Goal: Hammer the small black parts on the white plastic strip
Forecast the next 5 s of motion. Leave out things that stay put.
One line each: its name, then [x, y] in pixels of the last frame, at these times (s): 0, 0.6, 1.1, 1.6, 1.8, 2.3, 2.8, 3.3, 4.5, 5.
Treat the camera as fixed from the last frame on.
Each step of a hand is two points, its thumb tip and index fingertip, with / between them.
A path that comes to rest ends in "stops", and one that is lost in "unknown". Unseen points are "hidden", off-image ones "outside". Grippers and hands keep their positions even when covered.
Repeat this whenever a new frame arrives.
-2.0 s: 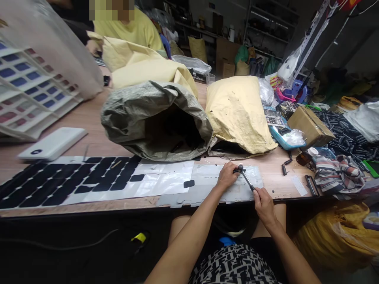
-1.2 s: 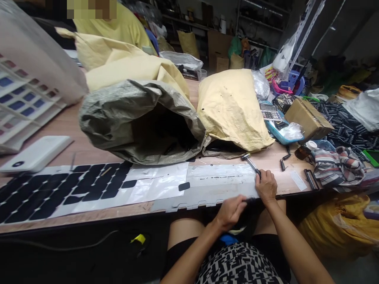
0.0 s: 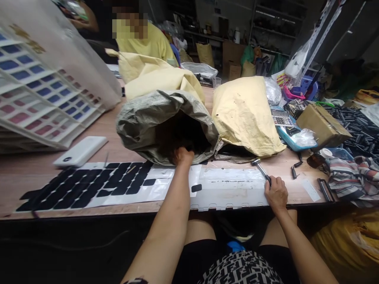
small metal hammer: [262, 171] [262, 172] [267, 173] [259, 184] [257, 183] [262, 173] stops
small black plastic part: hidden [246, 174] [245, 174] [245, 174] [245, 174] [245, 174] [256, 203] hidden hidden hidden
left hand: [193, 151]/[188, 148] [247, 176]/[248, 173] [244, 177]/[247, 173] [245, 176]/[248, 173] [245, 176]/[248, 174] [245, 177]/[247, 173] [253, 205]/[257, 202] [248, 233]/[249, 225] [225, 168]/[227, 166] [236, 173]/[235, 166]
right hand: [269, 181]/[270, 179] [269, 182]/[270, 179] [273, 184]/[270, 182] [267, 195]/[263, 193] [265, 196]/[260, 193] [269, 182]/[269, 179] stops

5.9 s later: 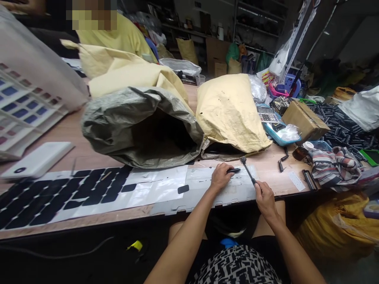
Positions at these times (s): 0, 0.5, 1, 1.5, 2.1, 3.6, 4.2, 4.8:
small metal hammer: [249, 174] [247, 177] [250, 168] [250, 166] [250, 165] [250, 166] [250, 167] [251, 173]
small black plastic part: [234, 170] [234, 170] [234, 170] [242, 181] hidden hidden hidden hidden
small black plastic part: hidden hidden hidden hidden hidden [225, 167] [239, 171] [237, 169]
left hand: [232, 172]/[234, 169] [233, 173]/[235, 169] [232, 172]/[235, 169] [238, 184]/[241, 183] [238, 227]/[240, 221] [224, 168]/[226, 168] [236, 173]/[238, 169] [234, 172]/[236, 168]
right hand: [257, 184]/[254, 182] [254, 189]/[250, 187] [257, 177]/[256, 175] [256, 175]/[258, 172] [257, 174]/[258, 172] [256, 175]/[258, 173] [256, 176]/[257, 173] [258, 182]/[255, 182]

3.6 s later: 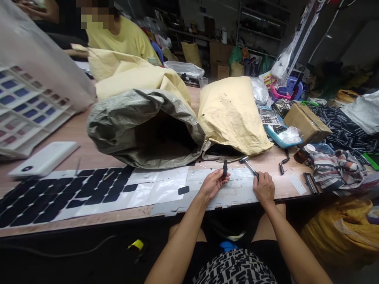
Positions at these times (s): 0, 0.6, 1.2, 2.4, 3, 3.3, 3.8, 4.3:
small black plastic part: [225, 169] [240, 173] [238, 171] [238, 170] [244, 222] hidden hidden hidden
left hand: [224, 170]/[227, 169] [236, 175]/[238, 171] [235, 174]/[236, 170] [235, 174]/[236, 168] [242, 224]/[244, 224] [237, 225]/[236, 225] [184, 139]/[185, 140] unknown
right hand: [257, 177]/[258, 175] [256, 178]/[258, 176] [259, 184]/[255, 184] [259, 177]/[259, 175] stops

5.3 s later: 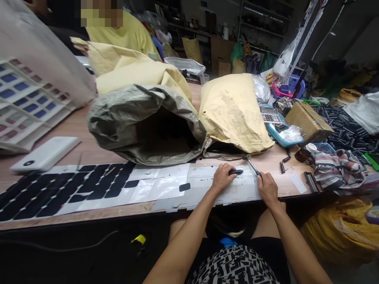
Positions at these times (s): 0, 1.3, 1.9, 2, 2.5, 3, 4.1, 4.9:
small metal hammer: [253, 167] [253, 166] [253, 165] [252, 165] [253, 165] [252, 165] [252, 166] [251, 178]
small black plastic part: [236, 172] [236, 171] [243, 195] [247, 219] hidden hidden hidden hidden
left hand: [235, 174]/[236, 171] [236, 172]/[237, 171] [238, 196]/[242, 196] [241, 215]/[245, 216] [236, 212]/[239, 209] [195, 143]/[191, 142] [234, 172]/[235, 168] [234, 173]/[237, 170]
right hand: [260, 177]/[259, 173] [260, 175]/[260, 171] [258, 175]/[260, 172] [258, 175]/[259, 172] [258, 175]/[260, 171] [258, 175]/[259, 172] [258, 176]/[259, 173] [259, 189]/[255, 186]

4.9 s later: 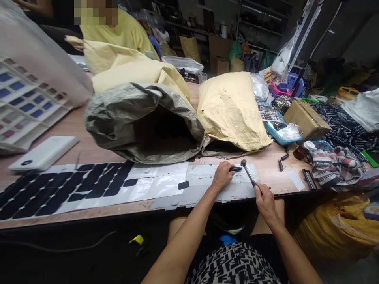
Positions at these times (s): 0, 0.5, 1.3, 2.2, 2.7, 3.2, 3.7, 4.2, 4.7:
small metal hammer: [249, 176] [246, 177] [251, 162] [252, 163] [251, 164] [251, 163] [251, 165] [250, 171] [247, 176]
left hand: [233, 171]/[236, 168] [233, 171]/[236, 169] [235, 169]/[237, 168] [222, 172]/[224, 174] [170, 123]/[163, 123] [181, 134]/[182, 135] [233, 171]/[235, 168] stops
right hand: [257, 186]/[253, 183] [253, 189]/[249, 185] [257, 173]/[258, 170] [257, 172]/[259, 169] [256, 172]/[258, 169] [256, 172]/[258, 169] [257, 174]/[258, 170] [258, 182]/[255, 178] [254, 187]/[250, 184]

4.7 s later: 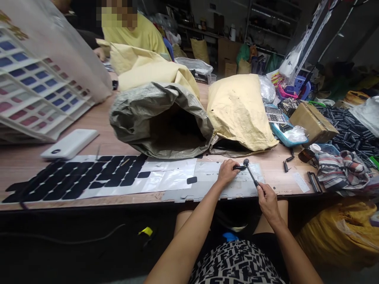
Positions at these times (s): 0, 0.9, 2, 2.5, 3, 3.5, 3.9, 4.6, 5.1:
small metal hammer: [252, 175] [255, 164] [256, 165] [256, 165] [256, 164] [256, 166] [256, 165] [253, 177] [248, 178]
small black plastic part: hidden hidden hidden hidden hidden [233, 162] [240, 170] stops
left hand: [238, 170]/[239, 167] [237, 166]/[238, 165] [238, 216]/[237, 220] [201, 136]/[203, 137] unknown
right hand: [258, 187]/[255, 183] [261, 174]/[262, 171] [261, 175]/[262, 170] [261, 174]/[262, 170] [261, 174]/[262, 170] [261, 175]/[262, 171] [260, 174]/[262, 170] [259, 189]/[256, 186] [255, 190]/[252, 185]

